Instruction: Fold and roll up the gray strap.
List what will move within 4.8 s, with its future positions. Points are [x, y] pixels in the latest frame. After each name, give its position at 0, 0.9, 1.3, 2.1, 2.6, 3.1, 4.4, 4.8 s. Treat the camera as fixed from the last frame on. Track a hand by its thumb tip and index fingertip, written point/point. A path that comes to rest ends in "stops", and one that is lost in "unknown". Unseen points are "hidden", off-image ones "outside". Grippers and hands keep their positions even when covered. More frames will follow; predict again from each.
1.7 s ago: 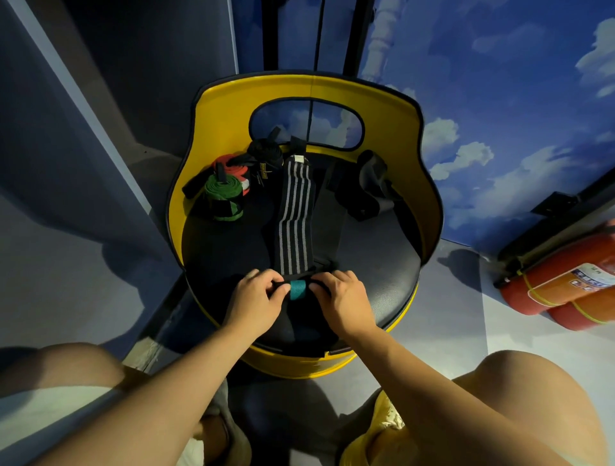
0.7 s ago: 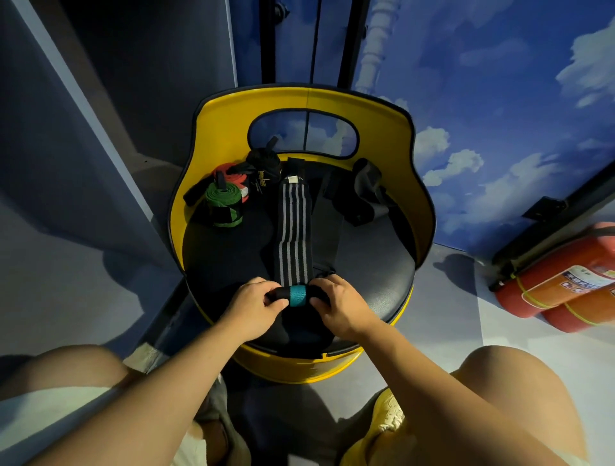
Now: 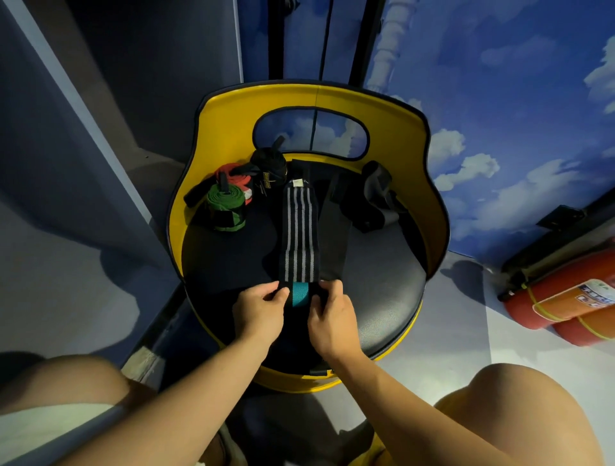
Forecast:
black wrist strap with gray stripes: [300, 244] [302, 242] [300, 248] [298, 241] [298, 250] [299, 246] [301, 251] [296, 261]
left hand: [282, 288]/[274, 281] [287, 275]/[282, 276] [288, 303]/[279, 283] [281, 272]/[272, 269] [286, 283]/[278, 281] [288, 267]/[280, 277] [287, 278]/[277, 272] [284, 280]/[280, 299]
right hand: [316, 297]/[319, 289] [322, 277]/[326, 284] [318, 303]/[322, 285] [312, 273]/[318, 278] [316, 281]/[319, 280] [313, 265]/[319, 271] [319, 278]/[324, 280] [313, 285]/[324, 301]

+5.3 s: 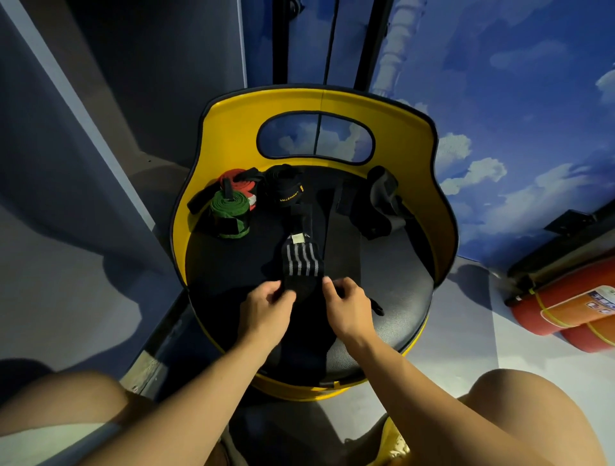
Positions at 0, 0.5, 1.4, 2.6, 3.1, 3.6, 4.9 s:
black wrist strap with gray stripes: [302, 267] [302, 280] [301, 283] [332, 208] [344, 212] [337, 213] [317, 186]
left hand: [291, 288]/[283, 282] [294, 299]/[280, 294] [301, 290]/[284, 290] [320, 257]/[312, 204] [327, 255]/[312, 207] [328, 241]/[317, 217] [300, 191]/[307, 189]
right hand: [324, 277]/[325, 287] [327, 295]/[328, 301] [323, 282]/[322, 288] [349, 193]/[352, 186] [361, 166]/[351, 167] [360, 162]/[351, 167] [335, 208]/[336, 214]

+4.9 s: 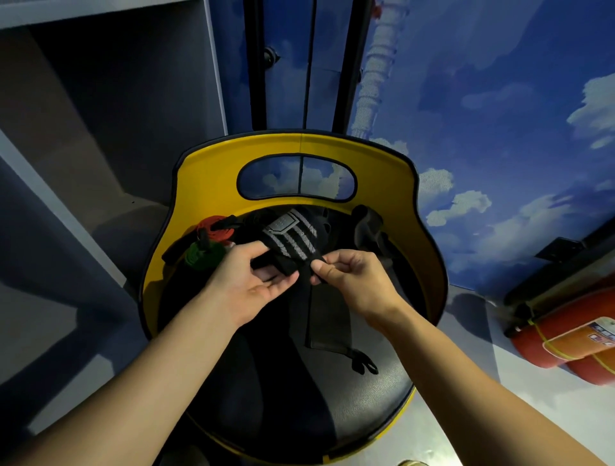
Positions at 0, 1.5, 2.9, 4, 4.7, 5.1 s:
black wrist strap with gray stripes: [293, 240] [314, 262] [292, 248] [314, 249] [303, 255] [306, 256]
left hand: [275, 246]/[284, 242] [306, 284]/[288, 211] [278, 257]/[271, 225] [286, 249]/[305, 257] [298, 241]/[301, 241] [304, 254]/[298, 251]
right hand: [313, 263]/[313, 270] [331, 234]/[312, 244] [328, 239]/[325, 243] [319, 238]/[304, 241] [316, 241]/[305, 239] [320, 257]/[310, 239]

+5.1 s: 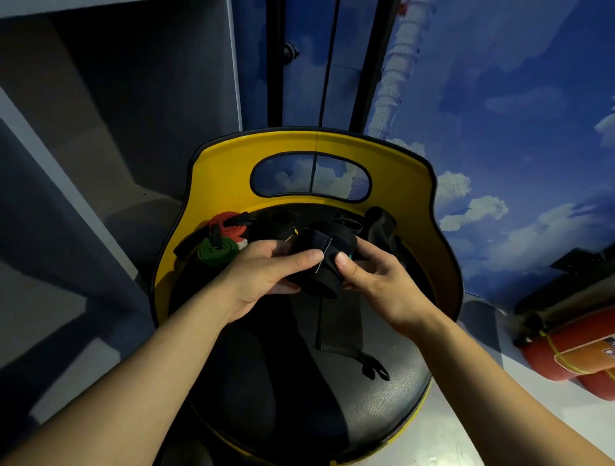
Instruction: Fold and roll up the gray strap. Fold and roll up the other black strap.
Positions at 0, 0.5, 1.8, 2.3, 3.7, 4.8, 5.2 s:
black wrist strap with gray stripes: [323, 258] [322, 248] [325, 251] [323, 251] [287, 311] [272, 256] [268, 254]
left hand: [322, 256]/[314, 252] [323, 253]/[317, 241] [332, 270]/[322, 243] [326, 266]/[317, 239] [279, 338]/[269, 295] [256, 280]/[246, 258] [255, 281]/[247, 260]
right hand: [338, 259]/[328, 240] [333, 255]/[328, 235] [339, 248]/[329, 241] [332, 260]/[324, 248] [287, 340]/[297, 293] [274, 278]/[289, 251] [272, 277]/[286, 251]

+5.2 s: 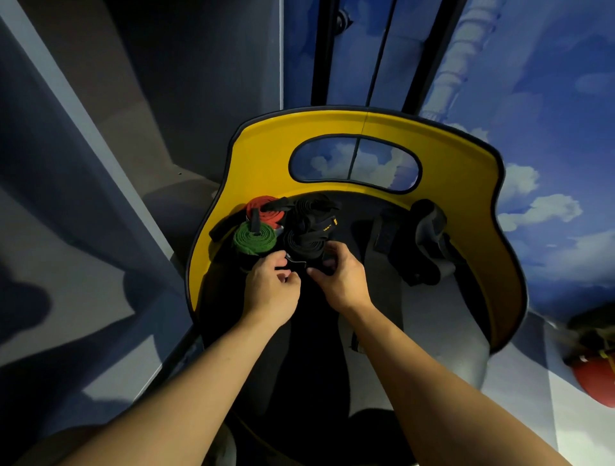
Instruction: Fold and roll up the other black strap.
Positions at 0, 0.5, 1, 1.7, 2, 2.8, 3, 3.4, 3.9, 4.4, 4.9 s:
black XUEYING wrist strap: [381, 277] [381, 277] [381, 277] [385, 290] [384, 290] [381, 268] [384, 258] [393, 254] [398, 261] [396, 261] [406, 238]
left hand: [291, 272]/[284, 249] [319, 284]/[321, 282] [367, 301]/[362, 286] [374, 272]/[363, 262] [374, 268]/[371, 262] [349, 215]/[364, 231] [371, 209]/[357, 205] [392, 244]/[379, 224] [385, 207]/[380, 212] [382, 216]/[363, 226] [389, 234]/[390, 220]
right hand: [309, 269]/[325, 242] [367, 294]/[366, 290] [408, 322]/[410, 307] [397, 283]/[404, 278] [402, 280]/[401, 285] [406, 247]/[407, 230] [416, 254]/[418, 239] [446, 206]/[422, 225] [413, 244]/[402, 236] [400, 246]/[397, 236] [442, 212]/[414, 229]

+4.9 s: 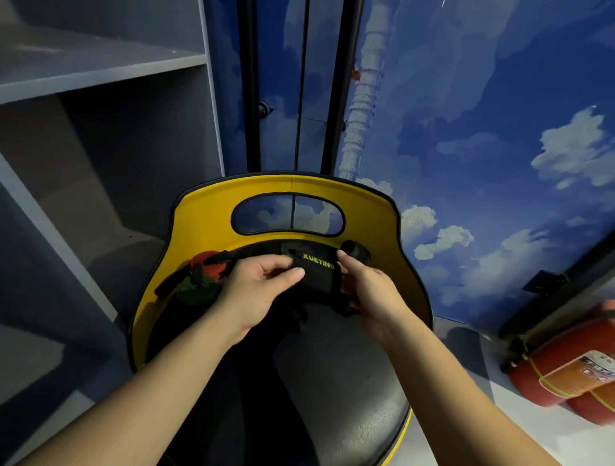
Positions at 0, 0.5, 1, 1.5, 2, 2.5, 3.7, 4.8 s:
black XUEYING wrist strap: [313, 274] [309, 271] [312, 289] [323, 291] [310, 303] [307, 290] [323, 315] [320, 456]
left hand: [300, 273]/[298, 261] [297, 260]/[297, 260] [307, 278]/[303, 265] [280, 262]/[284, 258] [291, 267]/[292, 267] [265, 270]/[270, 269] [301, 251]/[306, 247] [274, 248]/[321, 248]
right hand: [335, 251]/[321, 266] [325, 267]/[319, 262] [326, 248]/[327, 245] [329, 251]/[330, 250] [317, 263]/[316, 261] [331, 253]/[329, 251] [354, 177]/[350, 176] [355, 225]/[356, 256]

